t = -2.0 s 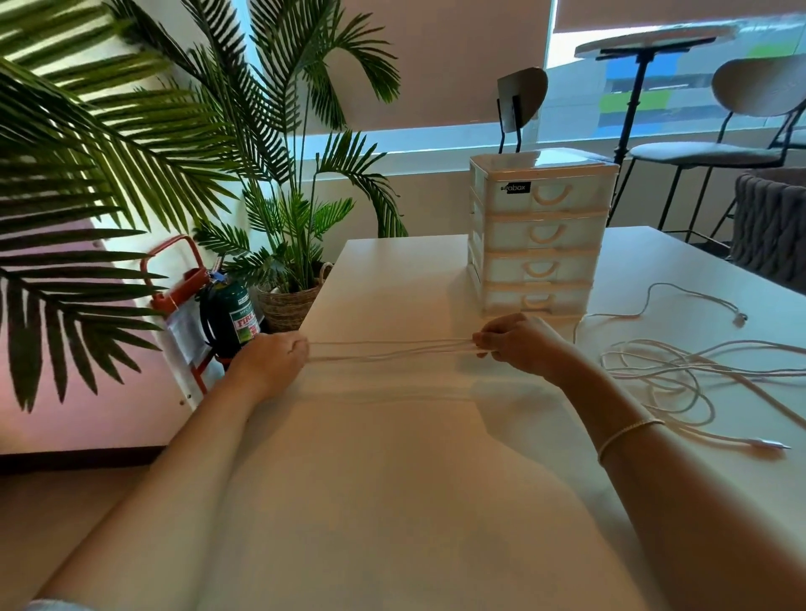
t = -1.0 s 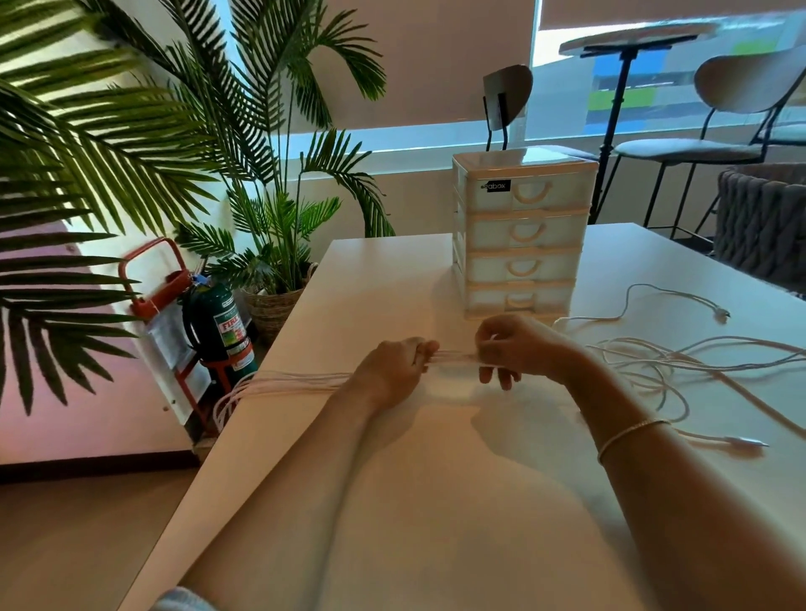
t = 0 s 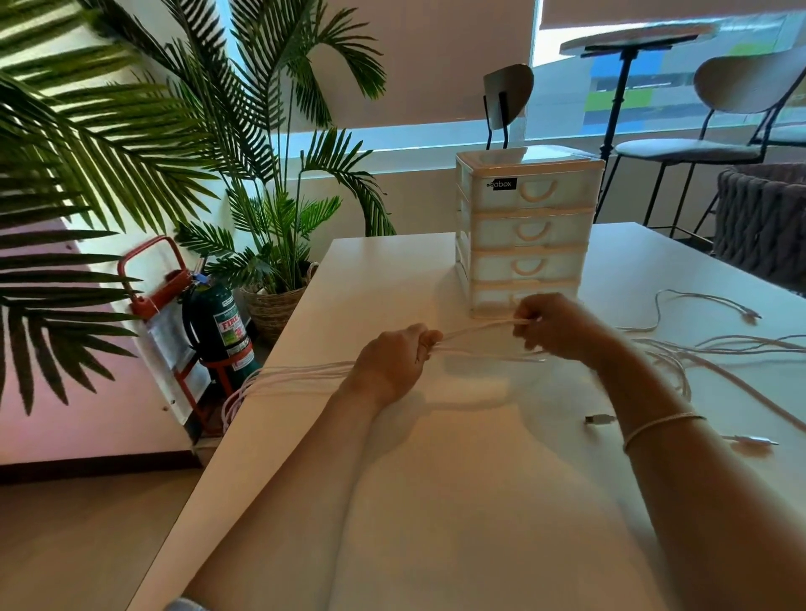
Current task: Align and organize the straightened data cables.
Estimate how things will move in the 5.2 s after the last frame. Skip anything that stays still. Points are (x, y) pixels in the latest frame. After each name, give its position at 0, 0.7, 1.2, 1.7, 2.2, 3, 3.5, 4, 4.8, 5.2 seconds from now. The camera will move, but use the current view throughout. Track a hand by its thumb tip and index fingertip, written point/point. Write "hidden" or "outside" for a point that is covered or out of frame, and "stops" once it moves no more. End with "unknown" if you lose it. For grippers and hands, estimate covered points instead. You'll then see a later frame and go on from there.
bundle of white and pale pink data cables: (456, 338) (448, 351) (448, 346) (446, 346) (448, 359) (419, 346) (411, 337) (476, 349) (502, 337) (496, 344)
left hand: (428, 331)/(428, 339) (426, 334)/(426, 340) (423, 329)/(422, 338) (422, 328)/(423, 340) (439, 336)/(431, 340) (303, 340)/(292, 356) (395, 314)/(391, 335) (446, 330)/(437, 343) (450, 327)/(439, 335) (444, 326)/(430, 337)
right hand: (519, 330)/(519, 334) (460, 346)/(457, 360) (460, 342)/(461, 369) (459, 341)/(458, 360) (458, 356)/(458, 372) (471, 323)/(472, 339) (424, 316)/(422, 330) (517, 348)/(524, 362) (701, 328)/(723, 307) (654, 290)/(655, 285)

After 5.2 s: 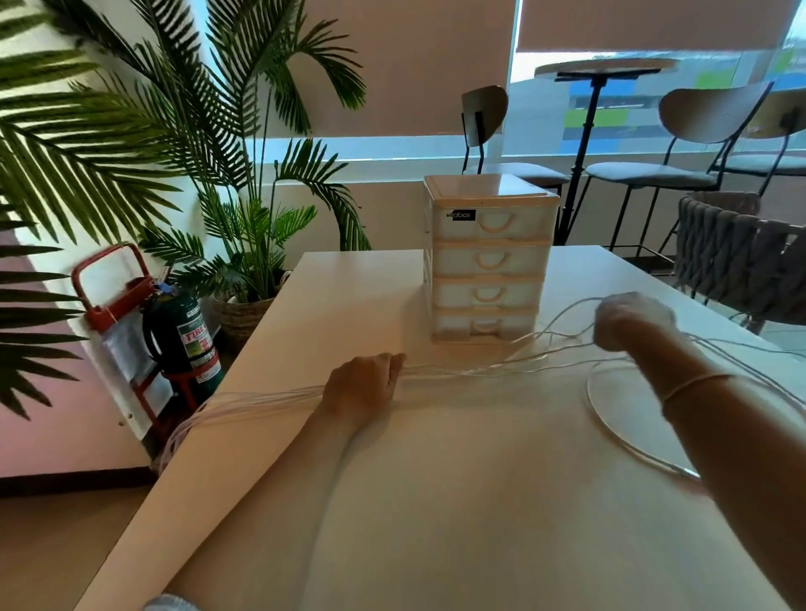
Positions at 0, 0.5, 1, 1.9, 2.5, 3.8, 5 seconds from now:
bundle of white and pale pink data cables: (453, 372) (417, 381) (417, 384) (408, 389) (417, 401) (375, 392) (469, 379)
left hand: (401, 354)/(389, 364) (407, 352)/(393, 362) (409, 360)/(399, 359) (398, 365)/(389, 362) (405, 395)/(392, 402) (197, 392)/(166, 410) (398, 385)/(404, 394)
right hand: (604, 323)/(606, 317) (428, 375)/(423, 390) (421, 379)/(425, 397) (415, 377)/(416, 406) (420, 385)/(418, 396) (455, 384)/(450, 401) (624, 369)/(616, 375)

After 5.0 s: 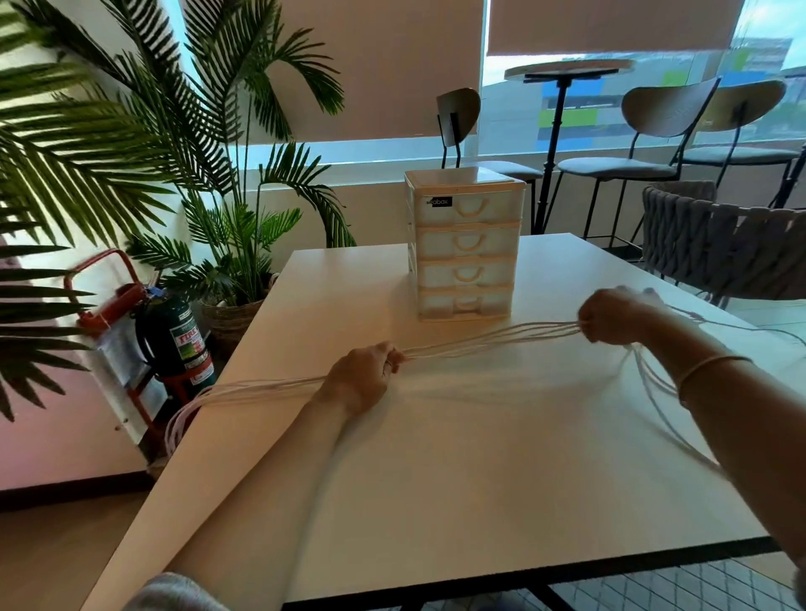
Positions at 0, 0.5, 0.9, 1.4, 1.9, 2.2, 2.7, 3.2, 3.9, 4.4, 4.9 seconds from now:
bundle of white and pale pink data cables: (453, 346) (424, 358) (411, 361) (412, 357) (404, 366) (406, 360) (373, 346) (367, 340) (423, 346) (435, 352) (418, 354)
left hand: (391, 355)/(397, 363) (393, 354)/(395, 365) (396, 356)/(396, 367) (399, 360)/(398, 374) (386, 357)/(389, 368) (384, 355)/(384, 358) (295, 358)/(314, 348) (199, 366)/(204, 378) (407, 332)/(406, 337) (403, 347)/(406, 356) (360, 347)/(363, 353)
right hand: (587, 329)/(581, 335) (436, 332)/(432, 331) (422, 365)/(419, 374) (422, 337)/(415, 347) (418, 361)/(411, 375) (424, 355)/(423, 371) (420, 334)/(416, 351) (455, 313)/(450, 325) (441, 331)/(435, 343) (464, 353)/(463, 361) (458, 330)/(457, 324)

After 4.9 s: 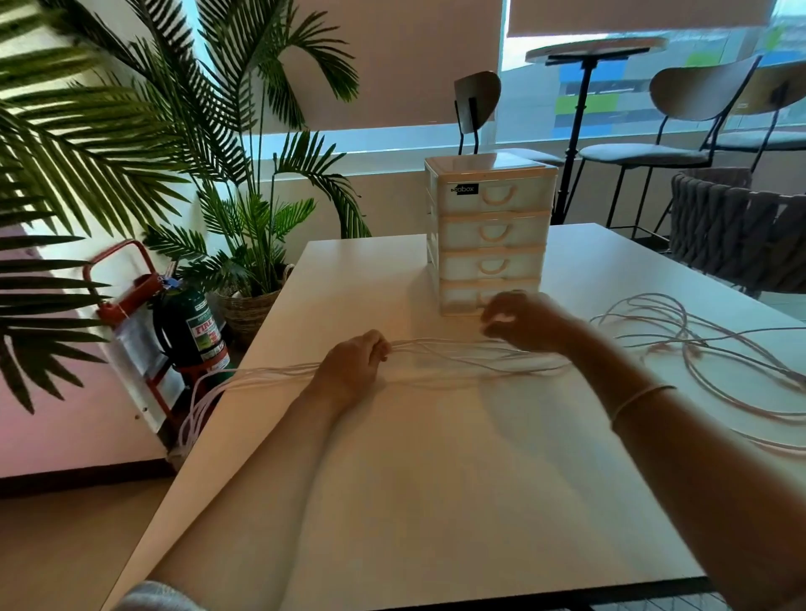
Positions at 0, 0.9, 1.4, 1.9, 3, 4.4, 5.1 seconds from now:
bundle of white and pale pink data cables: (441, 350) (402, 350) (398, 347) (413, 348) (374, 341) (442, 342) (416, 348)
left hand: (380, 343)/(382, 349) (390, 339)/(387, 346) (384, 338)/(386, 346) (394, 347)/(398, 355) (244, 321)/(255, 336) (395, 345)/(402, 352) (401, 336)/(398, 349)
right hand: (484, 326)/(482, 319) (409, 344)/(411, 367) (406, 340)/(413, 363) (418, 329)/(427, 355) (425, 330)/(430, 351) (578, 325)/(583, 313) (429, 341)/(424, 353)

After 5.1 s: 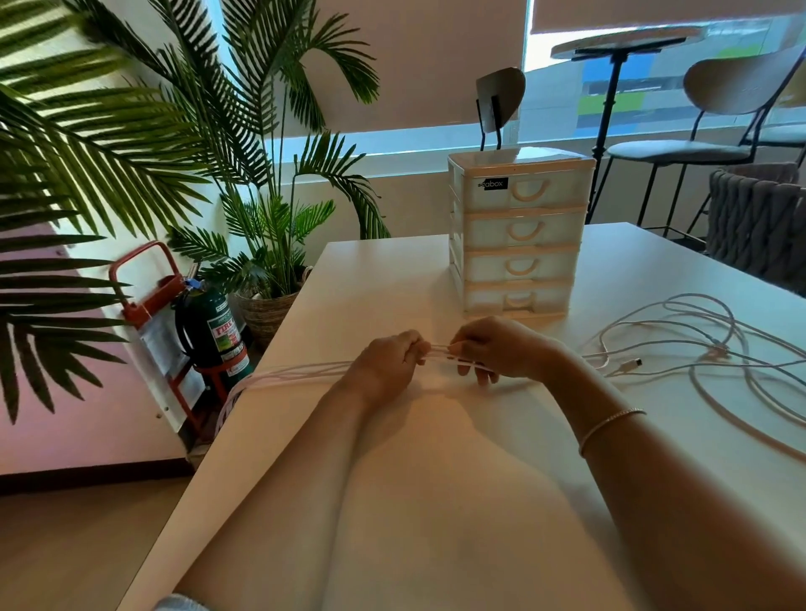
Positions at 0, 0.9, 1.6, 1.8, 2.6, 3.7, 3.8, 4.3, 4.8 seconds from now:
bundle of white and pale pink data cables: (440, 353) (449, 346) (445, 356) (435, 350) (400, 338) (456, 340) (456, 339) (448, 349) (462, 339)
left hand: (424, 339)/(421, 354) (438, 340)/(435, 360) (427, 347)/(428, 356) (404, 343)/(409, 349) (263, 321)/(260, 341) (449, 336)/(449, 356) (452, 327)/(453, 339) (439, 331)/(433, 345) (410, 326)/(400, 340)
right hand: (454, 346)/(448, 358) (457, 329)/(462, 349) (456, 350)/(455, 361) (456, 340)/(453, 351) (459, 326)/(458, 338) (461, 329)/(459, 340) (461, 329)/(456, 342) (453, 347)/(452, 359) (574, 322)/(569, 319)

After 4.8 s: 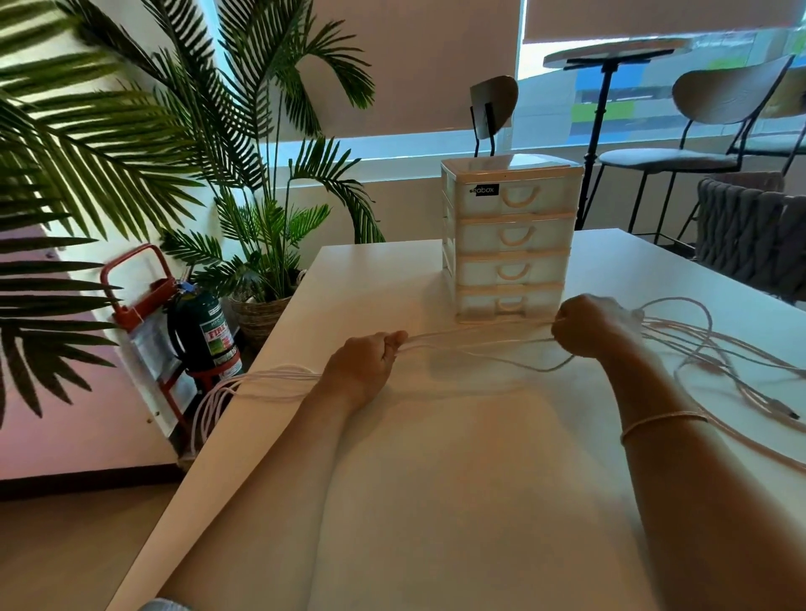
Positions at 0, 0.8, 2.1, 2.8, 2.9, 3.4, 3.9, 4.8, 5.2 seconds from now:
bundle of white and pale pink data cables: (453, 343) (427, 346) (424, 351) (433, 353) (431, 353) (437, 350) (429, 346) (437, 343) (425, 348)
left hand: (402, 329)/(393, 343) (418, 341)/(410, 357) (409, 331)/(405, 346) (419, 342)/(417, 359) (420, 341)/(417, 360) (421, 338)/(423, 351) (413, 333)/(411, 346) (423, 340)/(423, 358) (413, 339)/(417, 354)
right hand: (564, 327)/(559, 323) (432, 345)/(432, 358) (431, 350)/(431, 372) (439, 341)/(439, 344) (439, 345)/(440, 349) (450, 346)/(444, 350) (443, 344)/(433, 352) (438, 320)/(445, 347) (433, 332)/(438, 362)

